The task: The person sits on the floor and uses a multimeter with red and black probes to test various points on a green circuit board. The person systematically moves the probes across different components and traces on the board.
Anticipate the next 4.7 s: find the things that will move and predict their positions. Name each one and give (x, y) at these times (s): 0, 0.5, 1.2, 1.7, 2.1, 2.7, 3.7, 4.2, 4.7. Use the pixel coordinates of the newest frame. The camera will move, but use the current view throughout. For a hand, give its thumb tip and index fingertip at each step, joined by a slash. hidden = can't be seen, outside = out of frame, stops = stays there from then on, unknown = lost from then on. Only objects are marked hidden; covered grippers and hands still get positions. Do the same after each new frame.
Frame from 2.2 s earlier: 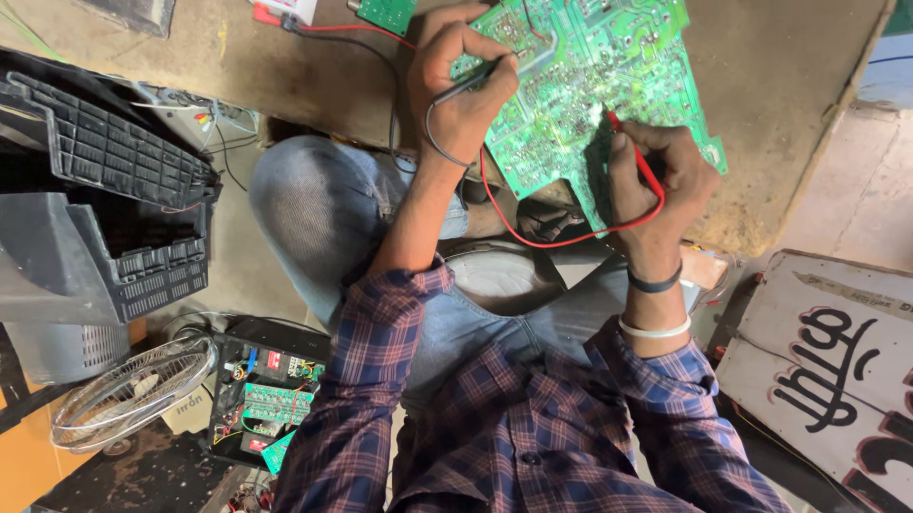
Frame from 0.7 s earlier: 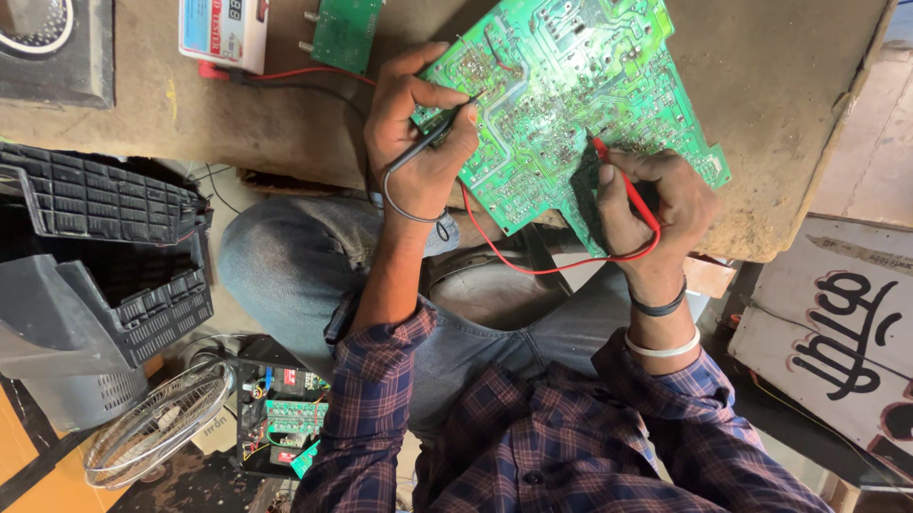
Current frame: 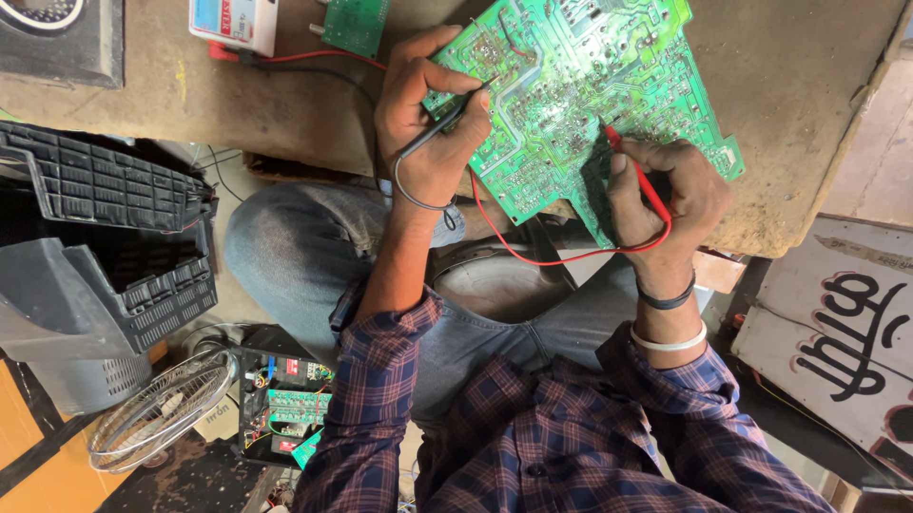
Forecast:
left hand: (485, 100)/(468, 88) (487, 99)/(469, 90) (489, 99)/(469, 87) (490, 100)/(474, 86) (483, 100)/(465, 89) (477, 100)/(462, 89) (473, 97)/(458, 86) stops

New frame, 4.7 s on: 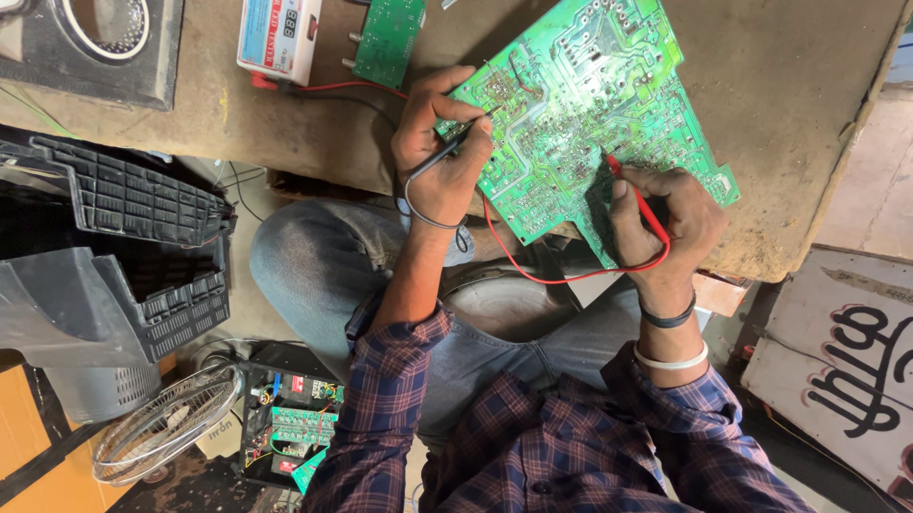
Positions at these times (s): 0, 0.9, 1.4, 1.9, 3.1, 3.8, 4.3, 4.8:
red test probe: (638, 200) (636, 197) (638, 198) (638, 199) (639, 199) (638, 196) (592, 145) (590, 143)
right hand: (621, 181)/(635, 183) (621, 182)/(634, 180) (621, 183)/(633, 182) (621, 181)/(636, 180) (622, 181)/(635, 179) (621, 178)/(633, 176) (587, 135)/(583, 119) (587, 137)/(579, 119)

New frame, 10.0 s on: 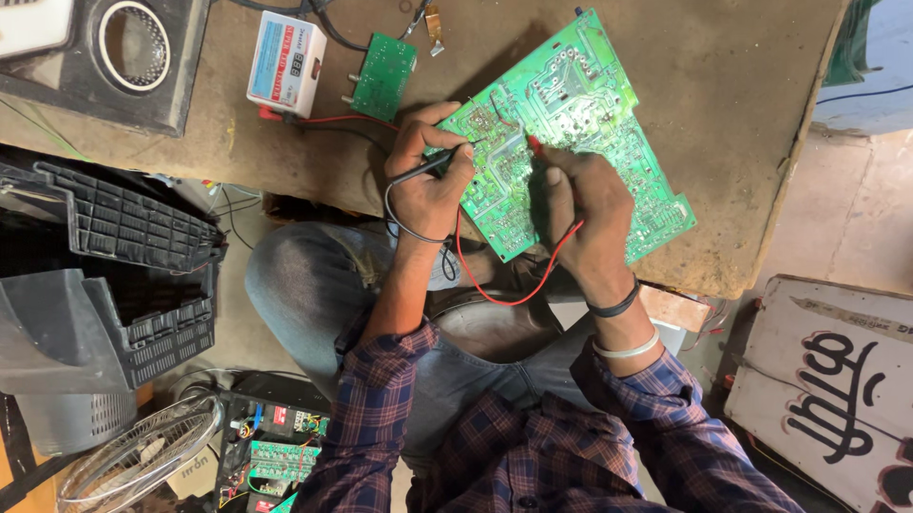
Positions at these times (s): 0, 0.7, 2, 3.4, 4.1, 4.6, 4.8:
red test probe: (555, 171) (536, 184) (554, 197) (548, 203) (556, 216) (569, 222) (630, 249)
right hand: (553, 169)/(547, 154) (530, 185)/(527, 169) (547, 195)/(543, 177) (539, 200)/(530, 182) (545, 204)/(533, 195) (550, 213)/(545, 202) (629, 240)/(616, 219)

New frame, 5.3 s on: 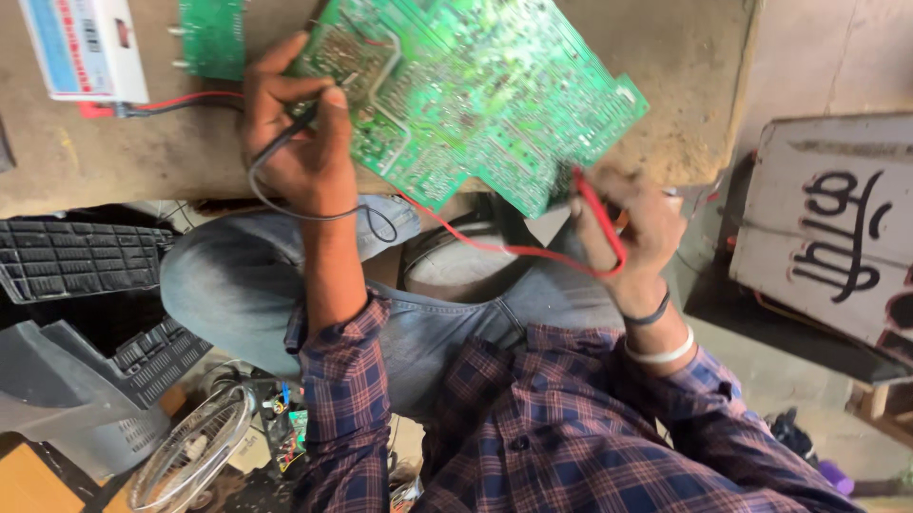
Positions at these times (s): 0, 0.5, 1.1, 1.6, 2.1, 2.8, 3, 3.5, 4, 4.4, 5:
red test probe: (596, 209) (588, 211) (587, 211) (576, 218) (590, 206) (595, 202) (594, 198) (550, 163) (568, 187) (571, 196) (561, 190)
right hand: (580, 199)/(597, 182) (558, 194)/(569, 187) (558, 193)/(564, 187) (550, 203)/(560, 203) (559, 186)/(569, 181) (560, 180)/(574, 181) (564, 181)/(578, 180) (518, 246)/(529, 173) (532, 262)/(548, 185) (540, 272)/(559, 199) (521, 259)/(540, 197)

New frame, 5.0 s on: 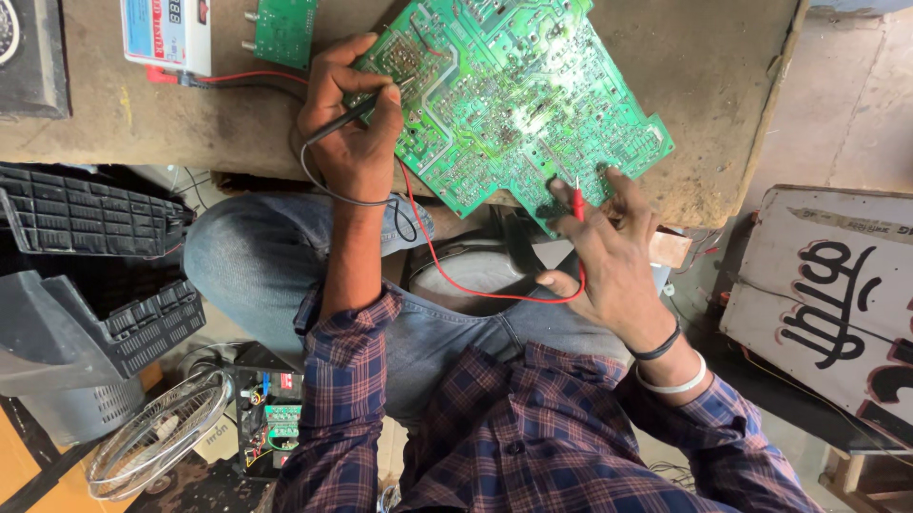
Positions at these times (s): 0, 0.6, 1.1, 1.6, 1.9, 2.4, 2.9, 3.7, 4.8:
red test probe: (579, 217) (614, 202) (627, 184) (637, 162) (631, 160) (642, 139) (596, 167) (625, 169) (647, 123)
right hand: (534, 276)/(558, 221) (618, 267)/(587, 190) (646, 186)/(622, 167) (615, 147)/(620, 140) (605, 149)/(610, 139) (607, 126)/(635, 148) (586, 149)/(608, 165) (603, 149)/(615, 139) (615, 112)/(623, 132)

